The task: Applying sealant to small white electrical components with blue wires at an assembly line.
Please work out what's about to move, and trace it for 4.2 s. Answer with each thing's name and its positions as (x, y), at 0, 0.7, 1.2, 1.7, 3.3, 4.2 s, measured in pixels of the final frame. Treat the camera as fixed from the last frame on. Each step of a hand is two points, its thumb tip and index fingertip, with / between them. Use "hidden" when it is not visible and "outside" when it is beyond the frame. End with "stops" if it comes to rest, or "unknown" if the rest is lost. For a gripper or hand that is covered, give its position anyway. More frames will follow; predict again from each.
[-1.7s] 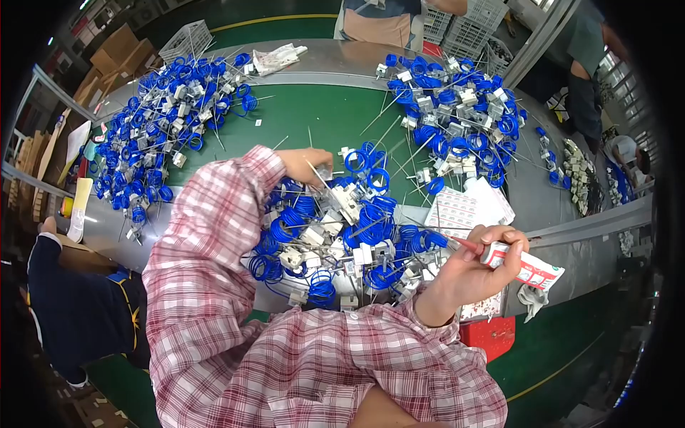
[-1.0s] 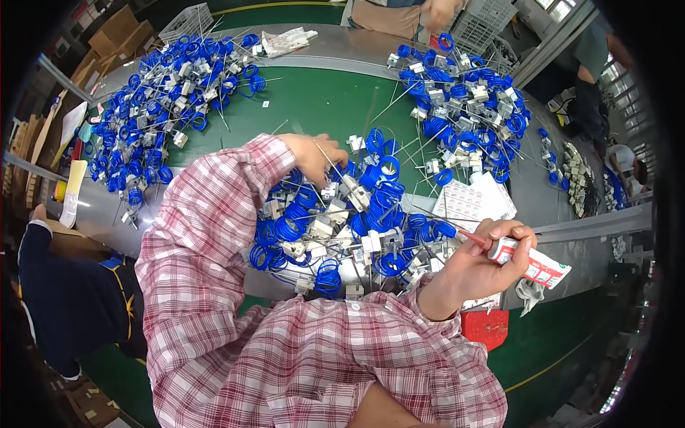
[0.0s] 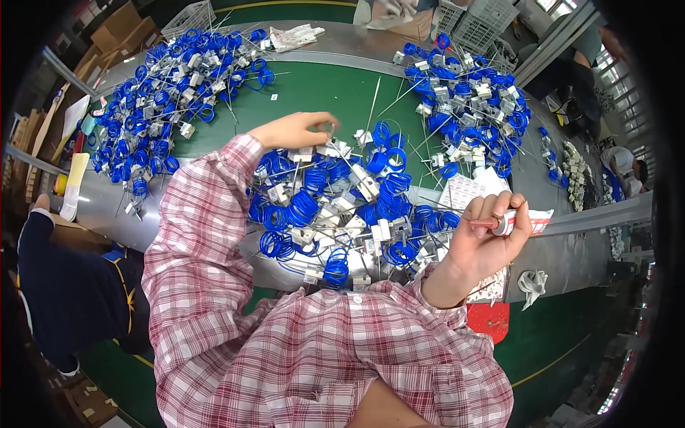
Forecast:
left hand: (327, 140)/(330, 137) (330, 184)/(339, 163) (325, 153)/(330, 135) (313, 127)/(315, 118) (308, 122)/(321, 112) (219, 55)/(227, 64)

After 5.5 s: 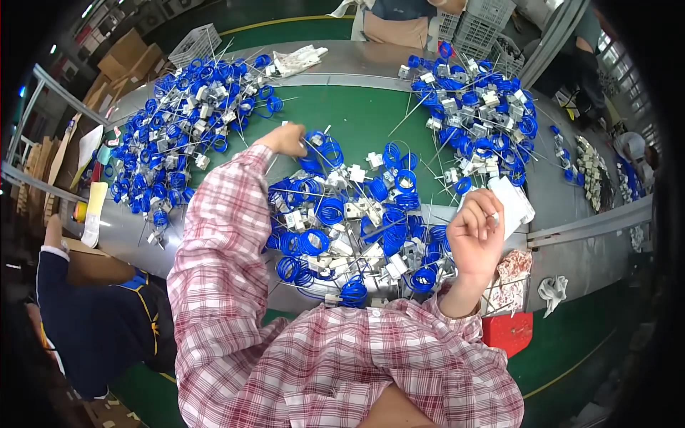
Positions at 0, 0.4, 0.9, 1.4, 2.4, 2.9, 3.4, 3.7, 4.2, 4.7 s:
red and white sealant tube: (496, 217) (501, 228) (507, 237) (480, 285) (459, 304) (453, 323) (454, 305) (462, 299) (519, 326) (540, 301)
white thermostat with blue coil: (301, 139) (280, 128) (241, 131) (310, 163) (341, 253) (338, 278) (344, 258) (348, 253) (344, 218) (332, 186)
white thermostat with blue coil: (326, 155) (317, 159) (318, 177) (389, 218) (464, 277) (466, 288) (460, 285) (459, 276) (383, 245) (354, 221)
left hand: (303, 153)/(302, 138) (279, 140)/(286, 125) (263, 138)/(257, 111) (338, 176)/(338, 145) (354, 269)/(367, 234) (342, 290)/(365, 259) (358, 259)/(363, 242) (364, 261)/(372, 240) (344, 228)/(350, 194) (331, 204)/(340, 170)
right hand: (496, 193)/(497, 205) (502, 197)/(502, 210) (503, 213)/(496, 213) (468, 242)/(446, 250) (481, 259)/(475, 274) (475, 273)/(478, 286) (472, 262)/(468, 283) (470, 251)/(466, 270) (519, 277)/(507, 283) (533, 282)/(522, 285)

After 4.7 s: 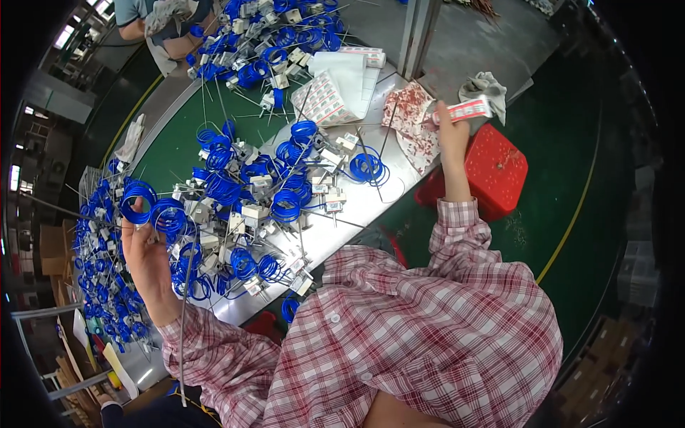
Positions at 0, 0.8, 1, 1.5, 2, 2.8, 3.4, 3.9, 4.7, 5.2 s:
red and white sealant tube: (464, 110) (431, 105) (423, 127) (387, 172) stops
white thermostat with blue coil: (139, 214) (140, 215) (150, 214) (117, 214) (127, 206) (147, 203) (176, 215) (149, 193) (128, 193) (150, 205)
white thermostat with blue coil: (180, 219) (177, 224) (183, 215) (166, 206) (234, 205) (239, 176) (230, 162) (231, 169) (243, 192) (223, 245)
left hand: (145, 226)/(138, 200) (145, 228)/(138, 206) (156, 222)/(149, 200) (121, 217)/(112, 184) (127, 207)/(120, 170) (150, 197)/(145, 165) (133, 198)/(179, 181) (166, 211)/(142, 164) (147, 206)/(135, 187) (178, 218)/(134, 186)
right hand: (441, 102)/(435, 117) (422, 104)/(423, 100) (422, 114)/(412, 96) (262, 179)/(207, 126) (176, 167)/(158, 162) (188, 127)/(179, 158) (186, 98)/(175, 133) (187, 117)/(183, 144) (202, 129)/(178, 183) (190, 225)/(192, 230)

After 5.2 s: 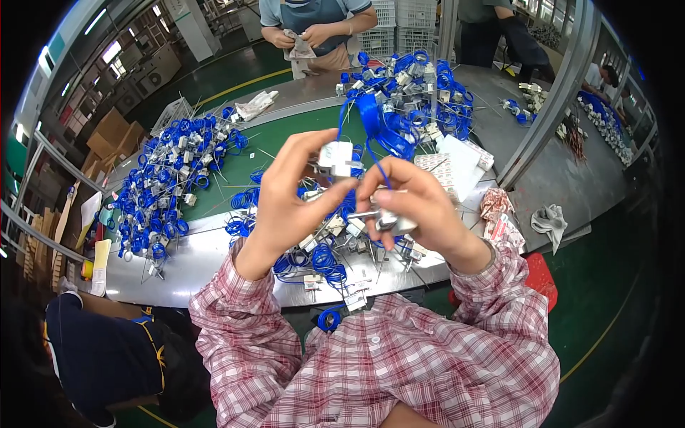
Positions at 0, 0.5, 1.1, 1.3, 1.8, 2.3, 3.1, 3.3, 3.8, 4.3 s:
white thermostat with blue coil: (338, 158) (320, 147) (334, 157) (321, 158) (322, 161) (345, 172) (359, 151) (359, 138) (359, 126) (415, 118)
white thermostat with blue coil: (394, 217) (396, 208) (405, 208) (416, 209) (436, 224) (437, 206) (408, 166) (409, 164) (356, 163) (260, 189)
left hand: (347, 182)/(342, 137) (299, 140)/(325, 131) (304, 146)/(343, 139) (278, 139)/(338, 138) (295, 148)/(354, 134) (301, 151)/(353, 146) (365, 174)/(354, 134) (365, 157)/(348, 126) (333, 165)/(344, 125) (234, 150)/(259, 160)
right hand: (386, 191)/(370, 196) (382, 192)/(370, 172) (394, 190)/(379, 169) (407, 186)/(387, 167) (432, 197)/(399, 178) (430, 160)/(405, 185) (428, 144)/(395, 137) (401, 168)/(397, 143) (349, 175)/(350, 143) (412, 127)/(402, 104)

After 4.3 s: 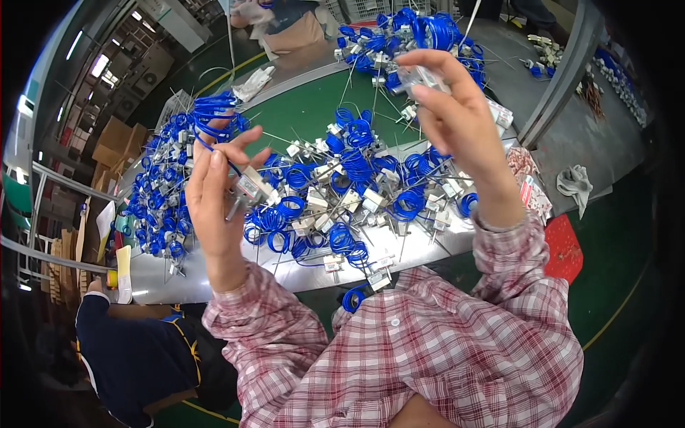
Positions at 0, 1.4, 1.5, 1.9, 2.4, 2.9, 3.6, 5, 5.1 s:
red and white sealant tube: (527, 193) (523, 190) (520, 189) (547, 199) (583, 205) (475, 131) (448, 201) (494, 295) (495, 296)
white thermostat with blue coil: (252, 187) (256, 197) (265, 194) (266, 179) (240, 224) (265, 223) (303, 258) (329, 273) (330, 273)
left hand: (215, 150)/(245, 155) (235, 181)/(261, 166) (244, 188)/(263, 161) (270, 198)/(249, 149) (277, 232)/(240, 203) (295, 213)/(263, 184) (339, 272)/(312, 228) (363, 288)/(338, 244) (363, 290)/(337, 244)
right hand: (420, 90)/(404, 63) (525, 218)/(520, 208) (521, 214)/(518, 205) (551, 193)/(556, 185) (583, 192)/(571, 187) (471, 92)/(402, 100) (401, 204)/(349, 147) (431, 327)/(440, 200) (433, 325)/(440, 197)

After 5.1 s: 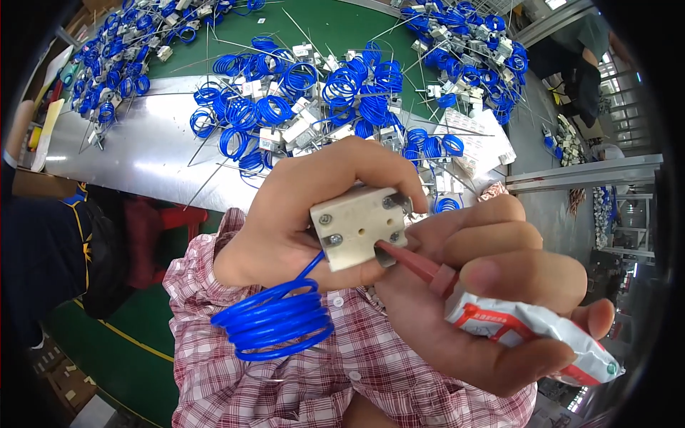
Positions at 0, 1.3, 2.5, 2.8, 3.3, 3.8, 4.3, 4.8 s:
red and white sealant tube: (519, 325) (523, 302) (573, 262) (588, 288) (584, 241) (576, 239) (576, 242) (577, 225)
white thermostat with blue coil: (360, 228) (349, 241) (309, 148) (129, 38) hidden hidden hidden hidden
white thermostat with blue coil: hidden hidden hidden (283, 28) (283, 28) (313, 28) hidden (205, 99)
left hand: (401, 271)/(398, 193) (377, 308)/(384, 204) (347, 184)/(338, 104) (137, 29)/(144, 28) (282, 21)/(285, 15) (302, 55)/(296, 42) outside (234, 154)/(241, 75)
right hand: (572, 358)/(615, 247) (593, 352)/(644, 205) (603, 277)/(603, 220) (607, 278)/(606, 261) (600, 248)/(596, 215) (592, 242)/(587, 218) (590, 243)/(584, 219) (595, 229)/(588, 198)

